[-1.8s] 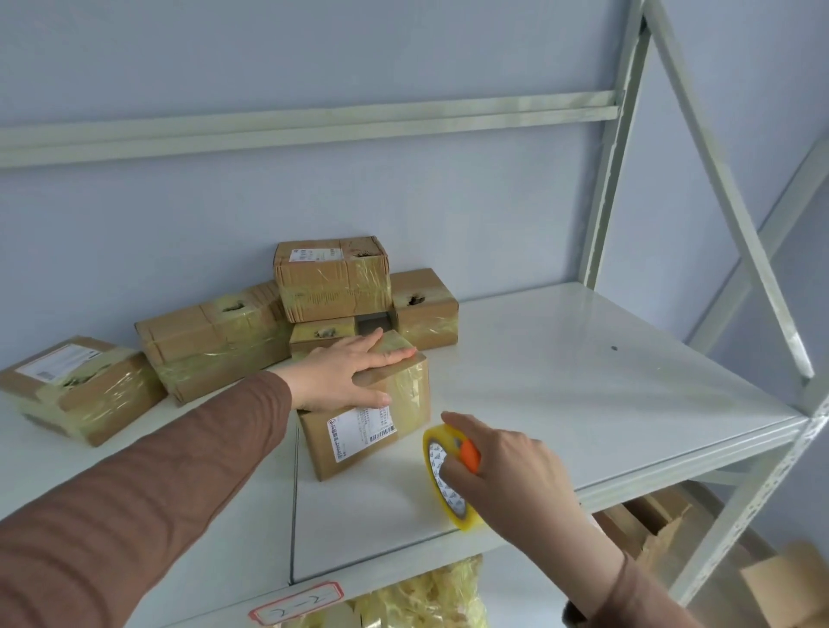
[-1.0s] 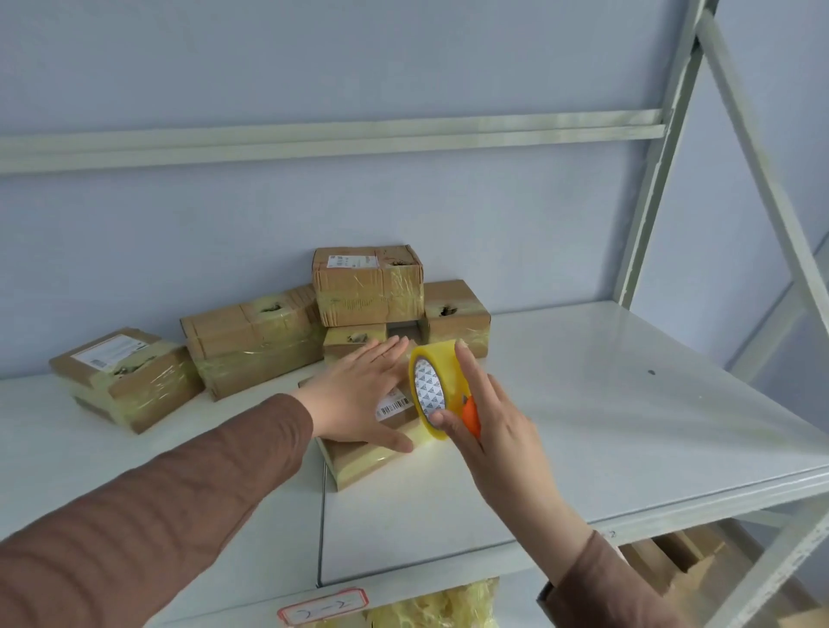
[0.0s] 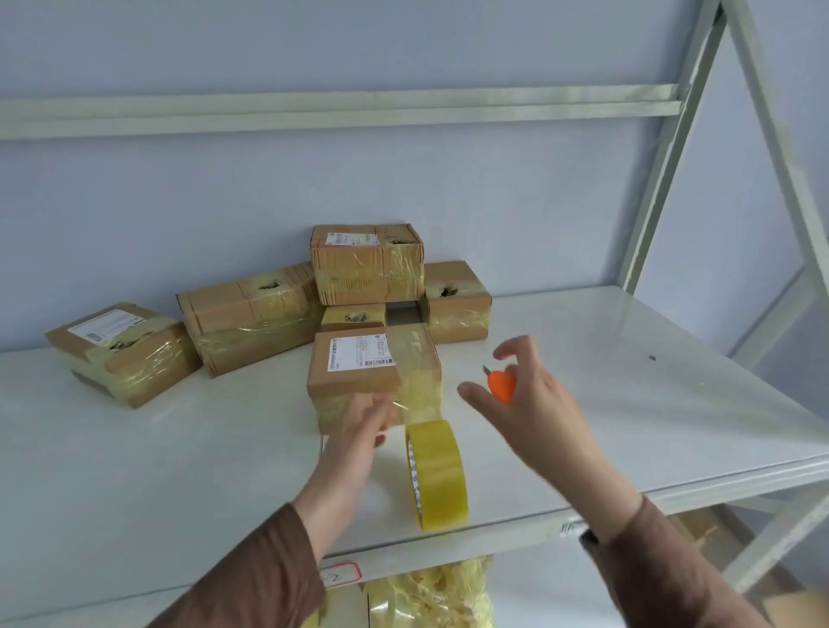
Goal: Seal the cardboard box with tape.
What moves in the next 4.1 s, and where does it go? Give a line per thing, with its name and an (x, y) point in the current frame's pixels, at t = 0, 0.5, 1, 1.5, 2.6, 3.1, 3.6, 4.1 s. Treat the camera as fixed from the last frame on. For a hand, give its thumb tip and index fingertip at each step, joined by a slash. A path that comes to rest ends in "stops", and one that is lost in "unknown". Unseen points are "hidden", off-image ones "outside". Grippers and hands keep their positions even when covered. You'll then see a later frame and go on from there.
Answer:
yellow tape roll: (437, 474) (437, 481) (432, 484) (392, 500) (426, 453) (440, 462) stops
orange carrot-shaped cutter: (500, 385) (454, 380) (464, 399) (426, 372) (470, 453) (463, 413) stops
left hand: (394, 389)/(396, 402) (430, 419)/(440, 425) (425, 423)/(440, 431) (402, 442)/(421, 461) (408, 337)/(423, 346) (414, 310)/(419, 312) (416, 324)/(391, 304) (411, 319)/(403, 335)
right hand: (461, 382)/(492, 359) (446, 385)/(449, 377) (461, 394)/(457, 386) (415, 383)/(424, 367) (442, 443)/(438, 396) (415, 407)/(421, 399) (419, 399)/(422, 399) (418, 406)/(423, 404)

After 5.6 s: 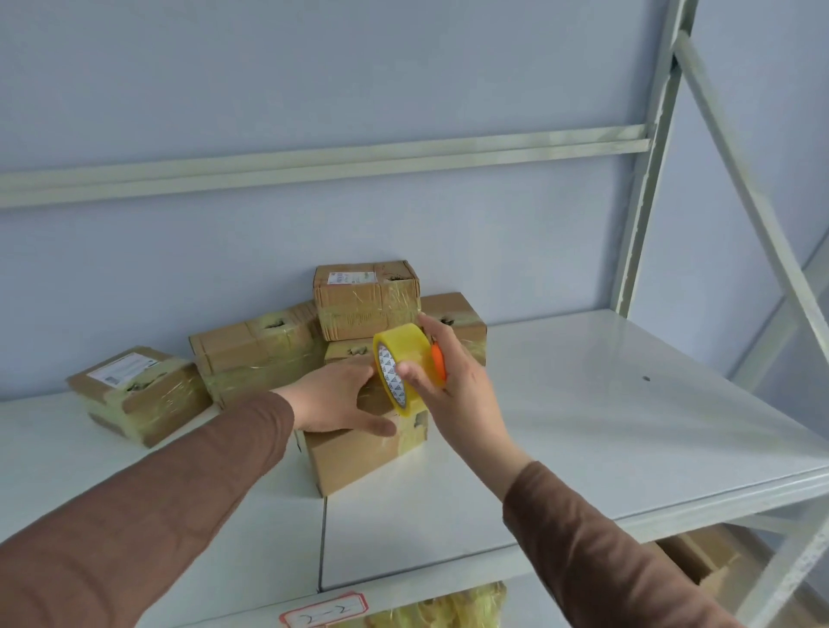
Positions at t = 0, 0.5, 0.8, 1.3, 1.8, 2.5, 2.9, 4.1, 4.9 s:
cardboard box with white label: (365, 434) (358, 428) (359, 432) (347, 430) (345, 437) (359, 429) (350, 417) (350, 400) (350, 400)
yellow tape roll: (404, 368) (445, 461) (458, 492) (423, 431) (408, 404) (438, 512) (428, 417) (408, 497) (412, 497)
orange carrot-shaped cutter: (438, 363) (444, 414) (452, 435) (445, 389) (437, 389) (442, 451) (452, 372) (417, 452) (407, 406)
left hand: (399, 426)/(398, 374) (387, 406)/(410, 370) (387, 421)/(410, 371) (364, 389)/(398, 355) (379, 434)/(389, 368) (380, 438)/(405, 383) (372, 383)/(399, 348) (345, 412)/(348, 400) (414, 435)/(418, 435)
right hand: (393, 361)/(417, 316) (418, 434)/(439, 414) (421, 459)/(442, 436) (391, 399)/(428, 383) (389, 411)/(414, 366) (402, 469)/(427, 451) (398, 386)/(434, 356) (357, 480)/(411, 449) (402, 411)/(406, 399)

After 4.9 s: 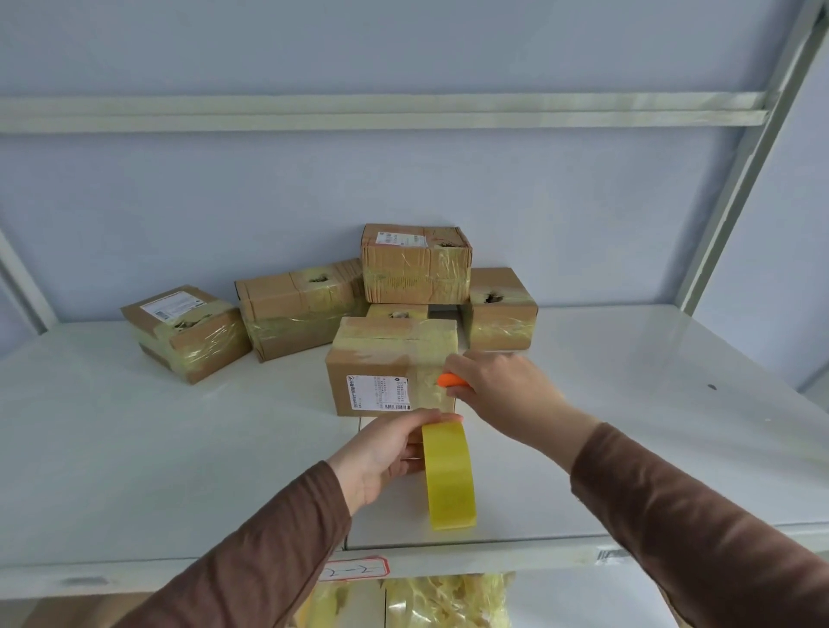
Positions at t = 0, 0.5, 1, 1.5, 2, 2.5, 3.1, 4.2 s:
cardboard box with white label: (392, 366) (392, 366) (392, 372) (394, 372) (396, 378) (403, 377) (403, 377) (412, 388)
yellow tape roll: (448, 474) (439, 475) (380, 487) (377, 486) (301, 475) (240, 515) (204, 498) (192, 484)
orange carrot-shaped cutter: (452, 381) (447, 359) (448, 376) (448, 372) (443, 353) (308, 419) (291, 475) (291, 475)
left hand: (458, 412)/(460, 412) (445, 413)/(459, 425) (395, 418)/(412, 433) (390, 418)/(409, 432) (321, 405)/(345, 420) (295, 447)/(290, 472) (269, 488)/(283, 394) (405, 353)/(399, 326)
right hand: (446, 385)/(450, 373) (432, 365)/(438, 354) (426, 386)/(439, 363) (435, 385)/(442, 358) (430, 361)/(435, 333) (266, 432)/(303, 411) (293, 446)/(318, 430) (433, 361)/(428, 333)

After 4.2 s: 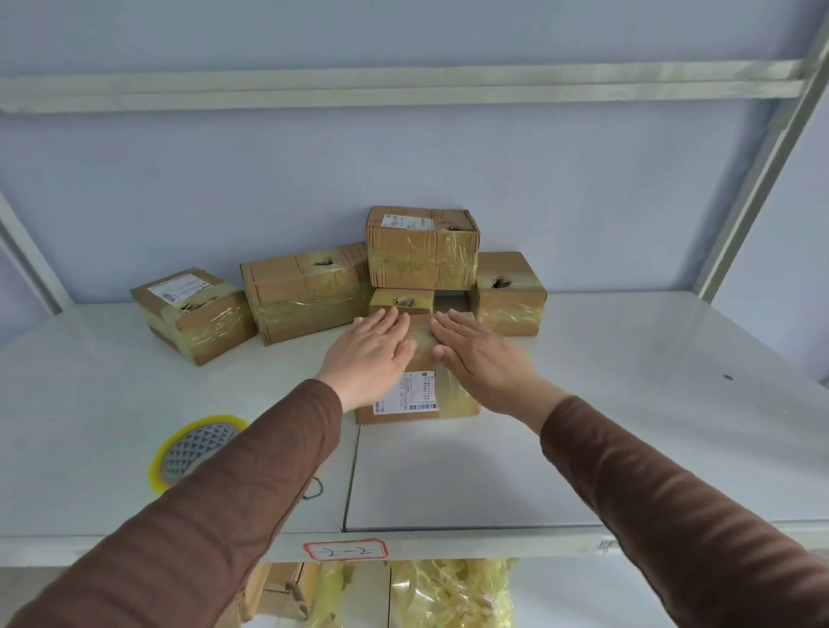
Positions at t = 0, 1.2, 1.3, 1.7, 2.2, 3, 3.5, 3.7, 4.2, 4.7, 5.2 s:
cardboard box with white label: (417, 373) (449, 420) (449, 421) (469, 400) (465, 415) (461, 404) (452, 416) (452, 412) (455, 406) (458, 396) (448, 383)
left hand: (410, 337)/(405, 310) (426, 381)/(400, 373) (424, 380)/(399, 372) (414, 345)/(429, 356) (462, 377)/(454, 337) (376, 346)/(397, 357) (429, 378)/(398, 356) (421, 378)/(397, 359) (433, 375)/(401, 373) (473, 378)/(401, 339) (433, 369)/(399, 328)
right hand: (438, 346)/(434, 318) (478, 379)/(484, 359) (477, 380)/(485, 358) (520, 346)/(522, 354) (490, 383)/(470, 347) (549, 344)/(515, 346) (484, 373)/(499, 345) (481, 372)/(495, 343) (525, 379)/(523, 374) (504, 410)/(488, 386) (528, 355)/(517, 337)

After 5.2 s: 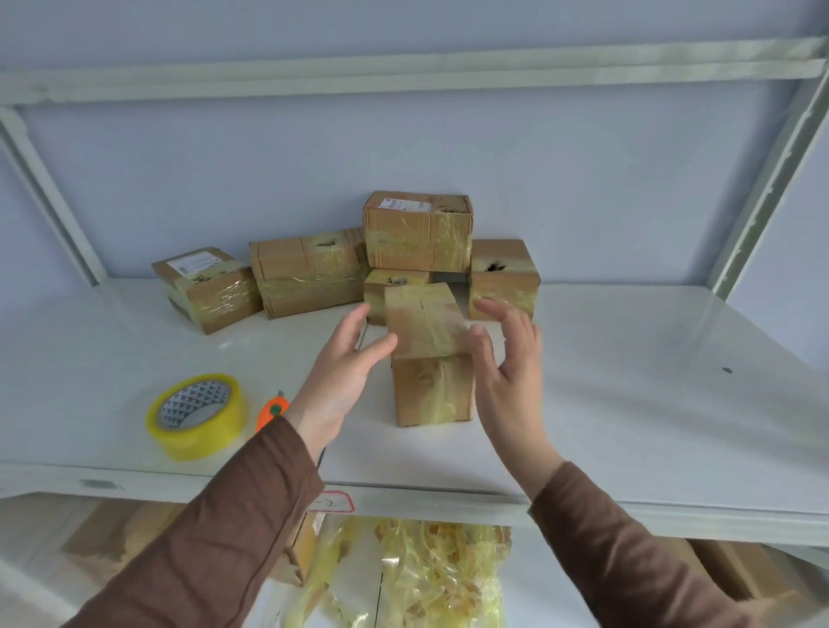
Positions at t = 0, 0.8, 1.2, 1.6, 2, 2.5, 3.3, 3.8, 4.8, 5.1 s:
cardboard box with white label: (429, 354) (429, 354) (429, 354) (429, 354) (429, 354) (429, 354) (429, 354) (426, 355) (399, 337) (384, 330)
yellow tape roll: (197, 416) (215, 428) (247, 449) (299, 454) (354, 409) (396, 449) (430, 418) (420, 409) (391, 258) (379, 223)
orange carrot-shaped cutter: (272, 413) (289, 376) (323, 342) (431, 377) (417, 434) (467, 393) (476, 375) (467, 384) (454, 229) (421, 225)
left hand: (397, 335)/(373, 299) (277, 403)/(275, 398) (329, 379)/(335, 381) (355, 348)/(369, 362) (405, 293)/(415, 302) (419, 255)/(418, 259) (422, 275)/(416, 269) (439, 276)/(413, 313) (400, 265)/(416, 275) (404, 301)/(401, 263)
right hand: (483, 322)/(475, 307) (274, 385)/(286, 384) (327, 337)/(337, 336) (420, 353)/(408, 339) (400, 394)/(412, 331) (408, 384)/(424, 370) (435, 373)/(435, 370) (431, 378)/(432, 371) (431, 214)/(425, 202) (392, 223)/(416, 177)

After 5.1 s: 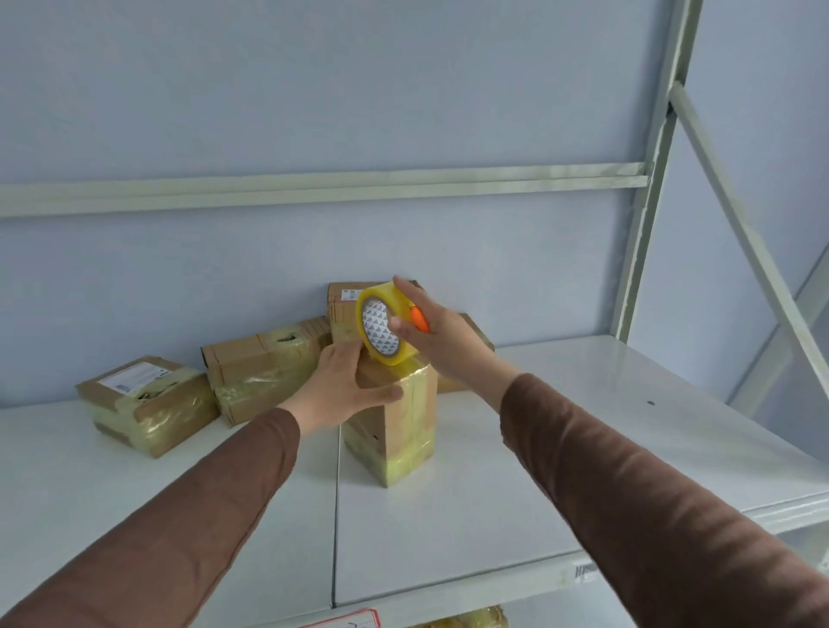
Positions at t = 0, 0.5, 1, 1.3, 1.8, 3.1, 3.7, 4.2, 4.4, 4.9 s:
cardboard box with white label: (391, 417) (379, 412) (385, 409) (386, 445) (386, 452) (384, 408) stops
yellow tape roll: (389, 322) (445, 414) (431, 452) (395, 385) (376, 376) (424, 523) (416, 508) (419, 518) (414, 520) (309, 535)
orange carrot-shaped cutter: (418, 319) (450, 372) (438, 413) (426, 391) (402, 378) (440, 488) (446, 410) (433, 435) (443, 399) (370, 427)
left hand: (403, 385)/(384, 348) (393, 394)/(384, 338) (391, 374)/(391, 337) (354, 377)/(355, 374) (366, 408)/(380, 382) (386, 439)/(385, 375) (409, 454)/(417, 461) (408, 454)/(426, 461) (404, 455)/(425, 464) (336, 453)/(337, 484)
right hand: (387, 317)/(398, 275) (431, 393)/(416, 356) (401, 418)/(405, 376) (392, 384)/(398, 329) (376, 374)/(378, 331) (399, 489)/(409, 451) (440, 419)/(438, 415) (433, 434)/(430, 424) (435, 403)/(440, 397) (339, 446)/(362, 409)

